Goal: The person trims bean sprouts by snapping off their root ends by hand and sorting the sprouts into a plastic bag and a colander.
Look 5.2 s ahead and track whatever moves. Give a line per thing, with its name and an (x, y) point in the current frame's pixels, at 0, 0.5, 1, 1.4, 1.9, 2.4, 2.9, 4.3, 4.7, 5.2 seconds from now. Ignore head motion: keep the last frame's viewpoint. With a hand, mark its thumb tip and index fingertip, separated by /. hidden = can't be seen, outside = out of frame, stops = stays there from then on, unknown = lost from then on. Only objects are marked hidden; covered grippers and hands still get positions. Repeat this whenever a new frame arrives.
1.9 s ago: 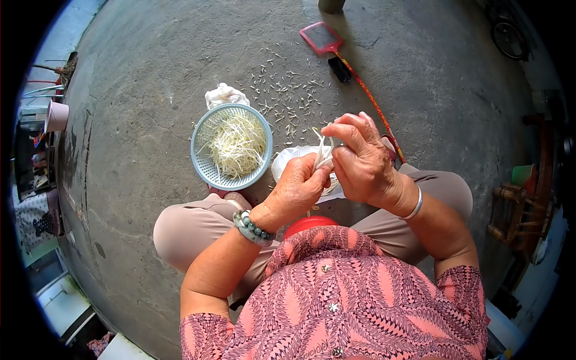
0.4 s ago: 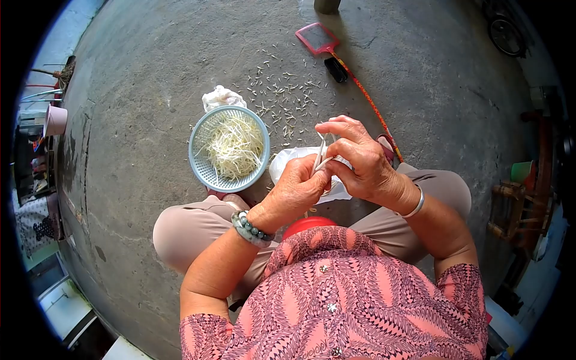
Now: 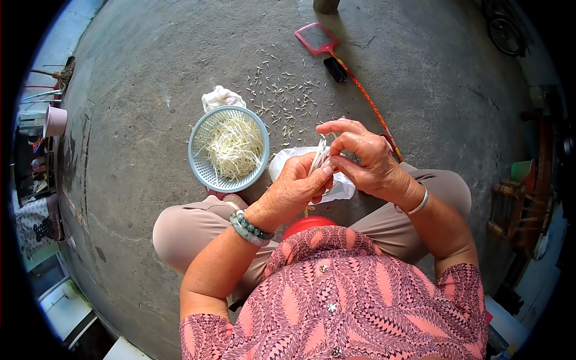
bunch of bean sprouts: (320, 157) (324, 157) (329, 156) (306, 150) (314, 151) (321, 156) (325, 157) (332, 162) (339, 176) (332, 164)
left hand: (333, 166)/(335, 173) (336, 166)/(335, 179) (332, 165)/(340, 172) (311, 151)/(321, 155) (321, 157)/(327, 161) (332, 165)/(333, 174) (333, 167)/(334, 181) (336, 169)/(344, 178) (341, 184)/(346, 193) (333, 168)/(345, 172)
right hand: (334, 160)/(338, 155) (341, 160)/(343, 159) (367, 135)/(369, 137) (365, 158)/(364, 161) (340, 159)/(342, 163) (335, 158)/(333, 148) (339, 166)/(344, 160) (350, 135)/(342, 129) (343, 146)/(335, 155) (378, 106)/(365, 108)

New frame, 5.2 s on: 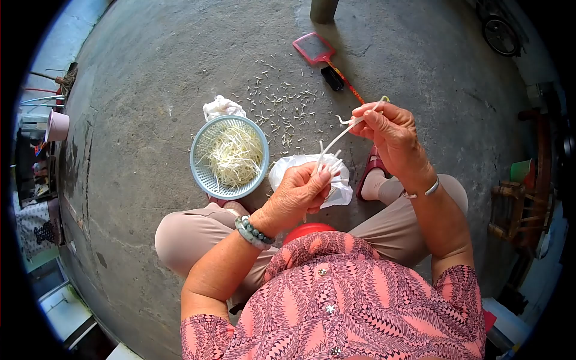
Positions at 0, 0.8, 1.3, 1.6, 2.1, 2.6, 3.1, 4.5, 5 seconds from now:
bunch of bean sprouts: (327, 168) (297, 151) (318, 166) (314, 166) (312, 163) (314, 163) (281, 137) (295, 155) (306, 148)
left hand: (327, 171)/(339, 175) (305, 153)/(314, 156) (328, 175)/(334, 176) (325, 174)/(330, 175) (324, 170)/(326, 172) (327, 171)/(330, 174) (287, 137)/(299, 137) (279, 145)/(307, 137) (296, 146)/(318, 134)
right hand: (368, 111)/(356, 114) (324, 189)/(313, 179) (349, 144)/(335, 133) (349, 146)/(343, 149) (333, 166)/(334, 160) (333, 164)/(336, 167) (361, 122)/(356, 114) (334, 144)/(330, 135) (307, 166)/(313, 135)

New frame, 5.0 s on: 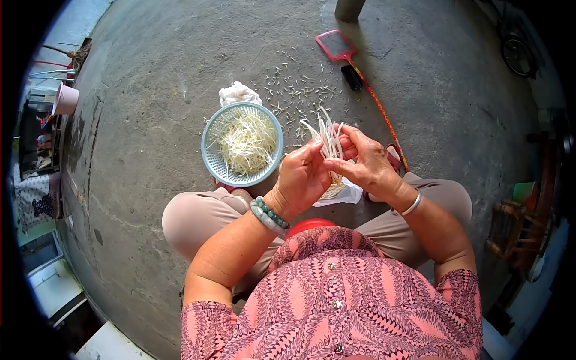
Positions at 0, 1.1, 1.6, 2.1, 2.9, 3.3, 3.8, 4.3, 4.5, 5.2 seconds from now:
bunch of bean sprouts: (329, 142) (330, 149) (329, 148) (330, 148) (332, 141) (333, 151) (329, 145) (330, 153) (333, 156) (334, 158)
left hand: (320, 139)/(343, 130) (312, 143)/(344, 132) (310, 141)/(343, 131) (307, 140)/(340, 132) (311, 140)/(342, 134) (309, 140)/(335, 135) (310, 147)/(337, 142) (315, 150)/(339, 146) stops
right hand: (329, 160)/(336, 130) (340, 148)/(336, 134) (338, 157)/(334, 133) (344, 152)/(343, 127) (340, 154)/(341, 126) (352, 142)/(348, 125) (343, 157)/(345, 133) (341, 158)/(345, 152) (343, 157)/(347, 155) (342, 158)/(343, 159)

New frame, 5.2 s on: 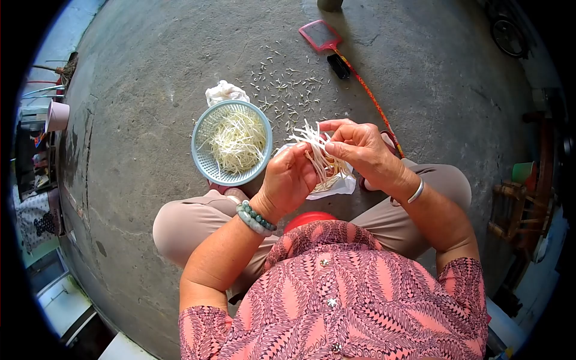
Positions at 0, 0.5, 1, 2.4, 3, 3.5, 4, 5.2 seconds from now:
bunch of bean sprouts: (320, 149) (304, 147) (242, 152) hidden hidden hidden hidden hidden
white plastic bag of sprouts: (324, 175) (324, 175) (324, 175) (305, 183) (311, 171) stops
left hand: (302, 143)/(325, 139) (283, 136)/(308, 128) (224, 141)/(235, 136) (296, 190)/(293, 187) (310, 236)/(301, 229) (272, 198)/(268, 200) (257, 151)/(256, 154) (246, 164)/(245, 170)
right hand: (328, 149)/(329, 150) (341, 133)/(345, 129) (340, 141)/(339, 129) (406, 162)/(404, 162) (345, 176)/(347, 176) (346, 176)/(348, 178) (346, 174)/(348, 176) (350, 175)/(351, 179)

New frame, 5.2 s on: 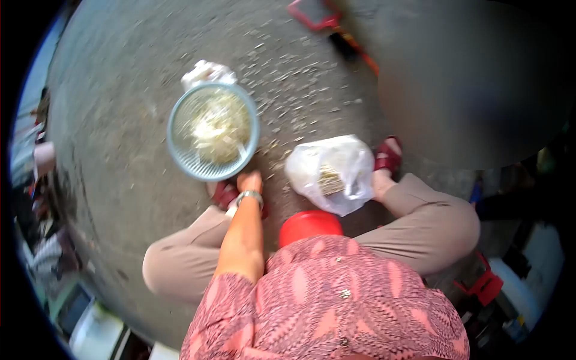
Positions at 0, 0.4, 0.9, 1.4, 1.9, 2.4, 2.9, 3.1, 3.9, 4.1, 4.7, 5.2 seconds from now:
white plastic bag of sprouts: (329, 174) (329, 174) (329, 174) (329, 174) (329, 174) (310, 175) (312, 180) (305, 172) (298, 165) (301, 164) (310, 165) (312, 170)
left hand: (256, 173)/(255, 178) (297, 169)/(298, 169) (316, 163)/(314, 156) (263, 167)/(252, 164) (309, 208)/(306, 205) (283, 201)/(277, 195) (332, 190)/(339, 179) (309, 181)/(311, 163) (305, 174)/(308, 162) (292, 173)/(292, 172) (314, 159)/(321, 132) (352, 191)/(353, 187)
right hand: (368, 167)/(370, 170) (378, 163)/(378, 168) (498, 169)/(488, 158) (411, 198)/(407, 181) (373, 213)/(370, 201) (373, 219)/(372, 205) (373, 215)/(371, 203) (373, 216)/(374, 205) (372, 208)/(371, 198) (376, 206)/(378, 191) (364, 200)/(361, 179) (364, 201)/(358, 180)

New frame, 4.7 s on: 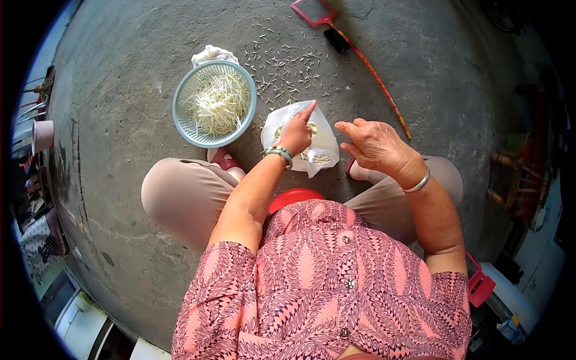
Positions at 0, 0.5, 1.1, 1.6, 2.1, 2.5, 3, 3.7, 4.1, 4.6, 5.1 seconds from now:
white plastic bag of sprouts: (301, 138) (303, 143) (302, 143) (303, 144) (304, 146) (303, 153) (303, 151) stops
left hand: (305, 129)/(312, 103) (339, 160)/(340, 157) (290, 158)/(298, 137) (295, 159)/(309, 138) (300, 158)/(300, 147) (294, 145)/(285, 134) (302, 153)/(298, 141) (302, 151)/(296, 135) (302, 154)/(294, 142) (306, 146)/(303, 140) (299, 154)/(297, 152)
right hand: (347, 146)/(344, 128) (348, 150)/(341, 130) (352, 151)/(350, 137) (355, 155)/(354, 142) (355, 155)/(354, 140) (353, 152)/(353, 138) (353, 152)/(352, 137) (352, 148)/(353, 136) (351, 153)/(347, 133) stops

